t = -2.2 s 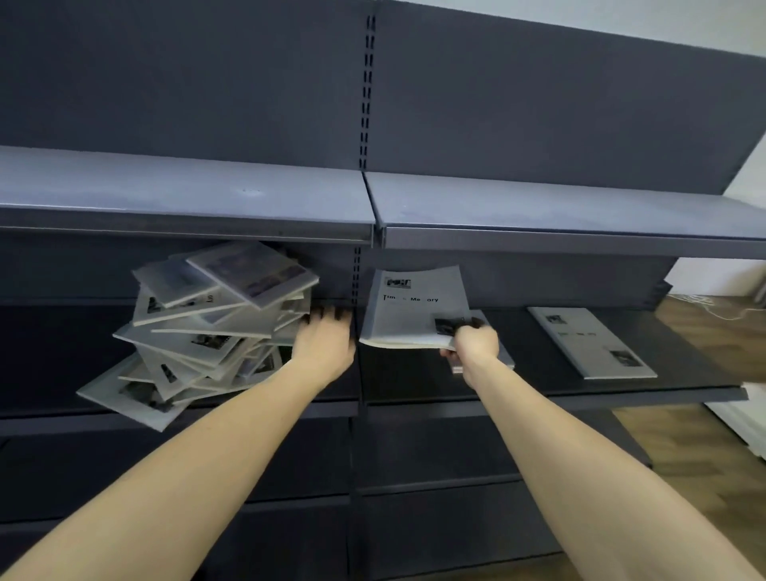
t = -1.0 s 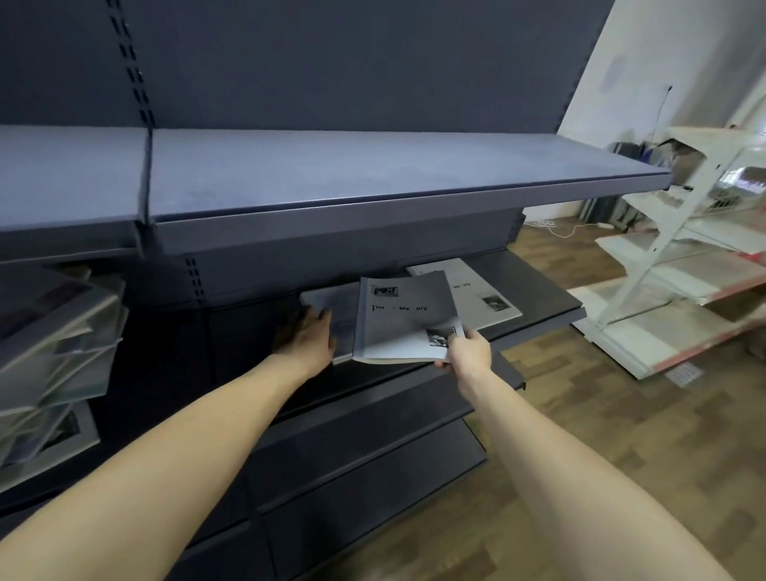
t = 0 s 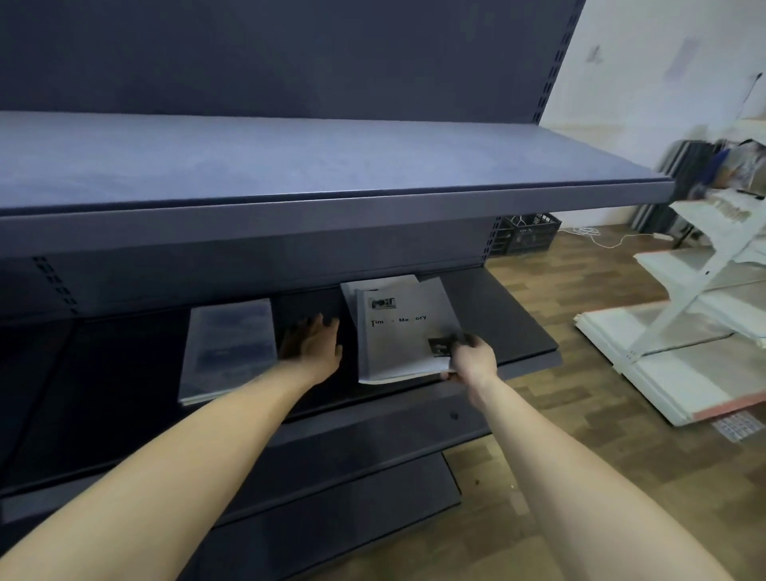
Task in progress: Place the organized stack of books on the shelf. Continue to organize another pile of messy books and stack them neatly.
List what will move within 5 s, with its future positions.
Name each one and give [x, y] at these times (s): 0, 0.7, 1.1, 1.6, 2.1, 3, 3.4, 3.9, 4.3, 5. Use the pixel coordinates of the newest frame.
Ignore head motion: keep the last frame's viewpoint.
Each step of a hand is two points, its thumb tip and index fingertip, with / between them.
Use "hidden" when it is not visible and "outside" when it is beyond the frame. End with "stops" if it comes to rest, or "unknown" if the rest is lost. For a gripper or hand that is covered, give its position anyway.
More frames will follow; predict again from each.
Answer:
large white Time Memory notebook with small photos: [408, 329] [394, 324] [390, 325] [389, 325] [390, 310] stops
left hand: [338, 343]/[333, 316] [347, 353]/[339, 338] [344, 354]/[339, 339] [345, 353]/[337, 338] [346, 358]/[338, 340] [240, 410]/[225, 382] [21, 491]/[3, 447] outside outside outside
right hand: [460, 350]/[457, 336] [419, 349]/[445, 311] [417, 360]/[439, 320] [414, 365]/[439, 324] [415, 362]/[438, 324] [278, 390]/[282, 359] [54, 451]/[82, 393] outside outside outside

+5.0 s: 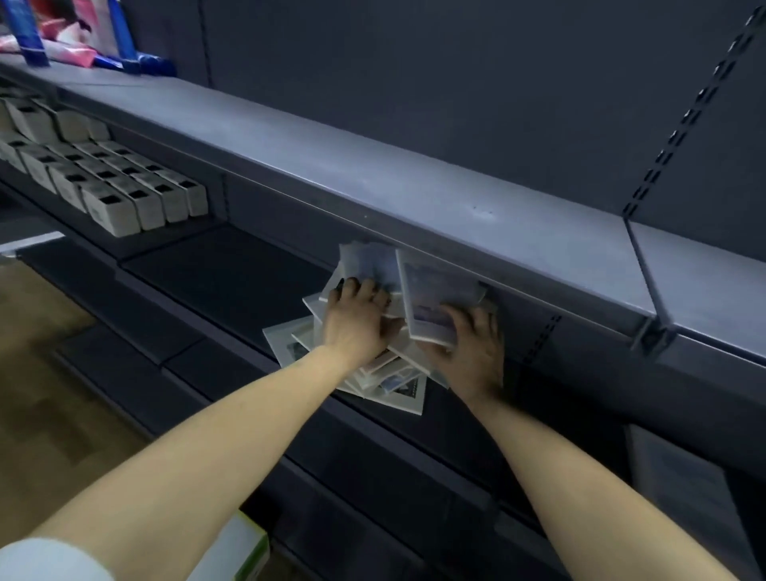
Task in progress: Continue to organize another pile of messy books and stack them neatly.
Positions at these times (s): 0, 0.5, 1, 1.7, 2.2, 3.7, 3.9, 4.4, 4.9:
stack of small notebooks with purple cover: [442, 300] [447, 306] [467, 319] [476, 316] [463, 313] [437, 320] [440, 326] [511, 389] [526, 422]
left hand: [399, 319]/[384, 297] [391, 323]/[378, 287] [379, 319]/[385, 299] [349, 315]/[365, 291] [420, 352]/[401, 330] [391, 319]/[389, 322] [402, 319]/[401, 314] [466, 398]/[458, 370] [476, 417]/[468, 404]
right hand: [419, 340]/[445, 312] [446, 323]/[480, 333] [496, 350]/[491, 351] [507, 358]/[502, 347] [494, 347]/[491, 343] [460, 347]/[468, 334] [472, 341]/[471, 347] [525, 427]/[544, 423] [544, 466]/[559, 455]

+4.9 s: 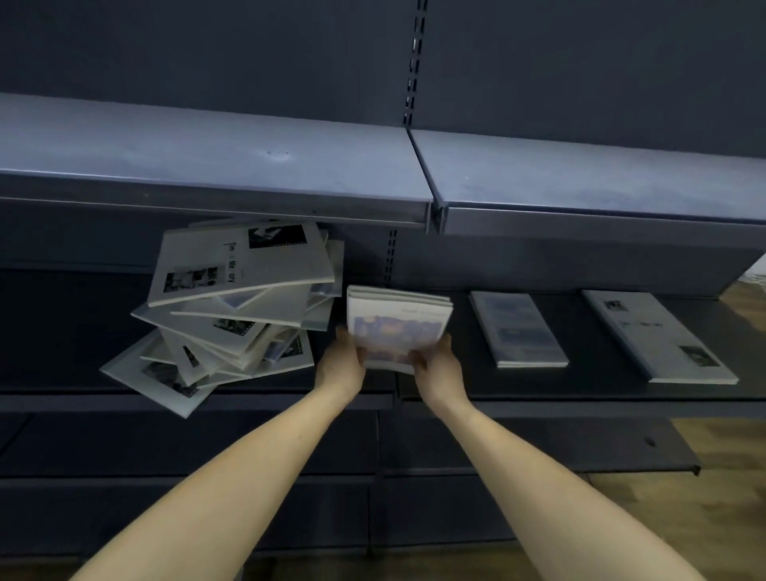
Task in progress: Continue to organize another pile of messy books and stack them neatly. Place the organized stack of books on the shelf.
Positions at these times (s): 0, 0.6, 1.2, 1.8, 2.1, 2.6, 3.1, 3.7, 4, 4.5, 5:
stack of small notebooks with purple cover: [396, 327] [405, 340] [449, 334] [508, 320] [518, 321] stops
left hand: [357, 343]/[348, 335] [367, 349]/[361, 354] [407, 333]/[410, 341] [479, 313]/[472, 324] [503, 322]/[491, 319] [513, 336]/[488, 318] [520, 365]/[491, 325] [531, 368]/[498, 318] [504, 343]/[482, 310] [396, 339]/[370, 312] [263, 354]/[251, 320]
right hand: [418, 352]/[426, 339] [436, 353]/[440, 354] [477, 346]/[483, 349] [545, 327]/[544, 332] [555, 323]/[552, 327] [549, 342]/[559, 319] [541, 366]/[548, 325] [538, 370]/[548, 321] [511, 353]/[506, 321] [422, 339]/[407, 305] [301, 321]/[296, 277]

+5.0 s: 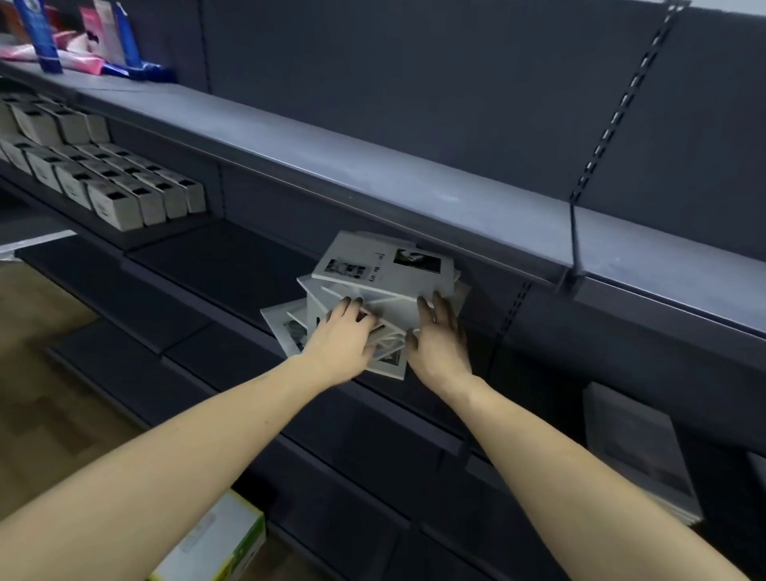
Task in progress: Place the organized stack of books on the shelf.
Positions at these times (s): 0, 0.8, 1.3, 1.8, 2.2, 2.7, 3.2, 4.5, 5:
large white Time Memory notebook with big dark photo: [385, 266] [389, 264] [384, 267] [379, 266] [378, 268] [400, 282] [403, 293] [498, 361] [655, 493]
left hand: [373, 343]/[374, 313] [373, 285]/[363, 263] [367, 280]/[364, 270] [346, 271]/[333, 256] [320, 271]/[310, 267] [324, 287]/[337, 271] [346, 275]/[336, 274] [429, 342]/[437, 314] [551, 447]/[558, 414]
right hand: [411, 331]/[422, 295] [435, 318]/[424, 288] [412, 303]/[422, 292] [381, 302]/[391, 293] [366, 282]/[385, 274] [385, 289]/[451, 310] [416, 312]/[440, 312] [546, 407]/[546, 401] outside/[709, 573]

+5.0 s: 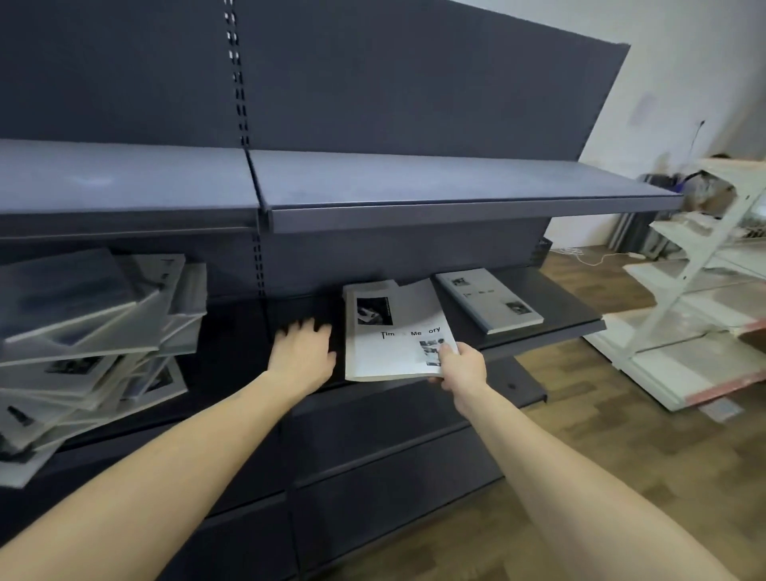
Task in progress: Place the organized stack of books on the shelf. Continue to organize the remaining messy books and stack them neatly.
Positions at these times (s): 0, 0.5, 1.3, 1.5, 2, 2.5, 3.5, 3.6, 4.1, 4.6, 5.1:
large white Time Memory notebook with big dark photo: [399, 332] [475, 344] [499, 327] [489, 319] [474, 310] [471, 309] [471, 296] stops
left hand: [332, 350]/[326, 325] [432, 351]/[422, 331] [472, 322]/[462, 313] [472, 324]/[460, 315] [473, 327]/[461, 318] [472, 322]/[463, 318] [475, 316]/[461, 309] [473, 313]/[458, 308] [414, 331]/[391, 328] [290, 381]/[261, 373] [154, 391]/[119, 382]
right hand: [447, 347]/[436, 354] [539, 362]/[525, 362] [548, 316]/[552, 320] [537, 309]/[544, 306] [525, 326]/[525, 302] [523, 323]/[523, 301] [508, 308]/[505, 292] [501, 308]/[495, 292] [437, 327]/[425, 309] [314, 365]/[306, 337] [182, 354]/[175, 322]

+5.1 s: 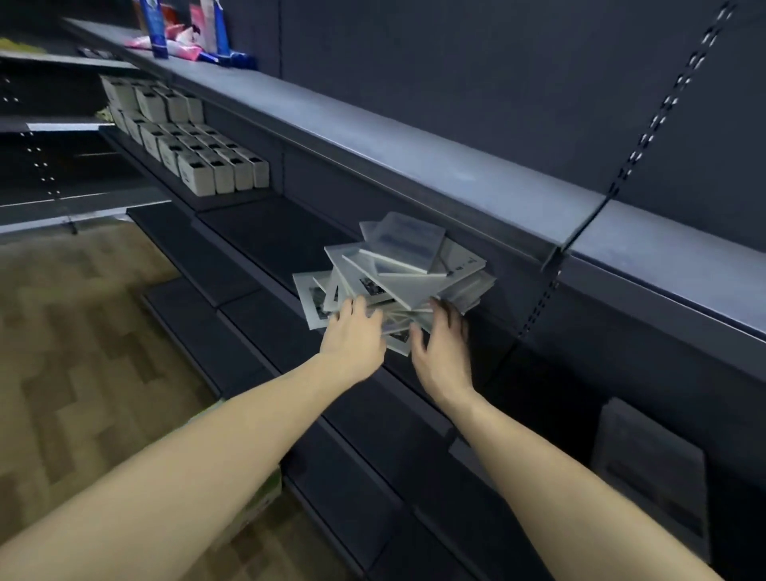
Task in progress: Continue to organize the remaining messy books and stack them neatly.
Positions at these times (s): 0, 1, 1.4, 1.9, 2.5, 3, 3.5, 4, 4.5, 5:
stack of small notebooks with blue cloud cover: [403, 242] [406, 242] [411, 254] [412, 262] [404, 266] [396, 282] [448, 313] [482, 358] stops
left hand: [383, 332]/[376, 311] [366, 257]/[365, 235] [369, 259]/[372, 246] [355, 267]/[373, 241] [371, 264]/[368, 266] [380, 270]/[371, 269] [424, 307]/[417, 294] [447, 343]/[451, 331] [447, 344]/[451, 332] [439, 350]/[444, 343]
right hand: [416, 324]/[431, 300] [401, 250]/[438, 251] [424, 278]/[442, 285] [426, 286]/[447, 290] [418, 280]/[437, 296] [422, 287]/[431, 307] [466, 337]/[474, 343] [488, 386]/[505, 382] [490, 377]/[501, 379] [487, 382]/[500, 378]

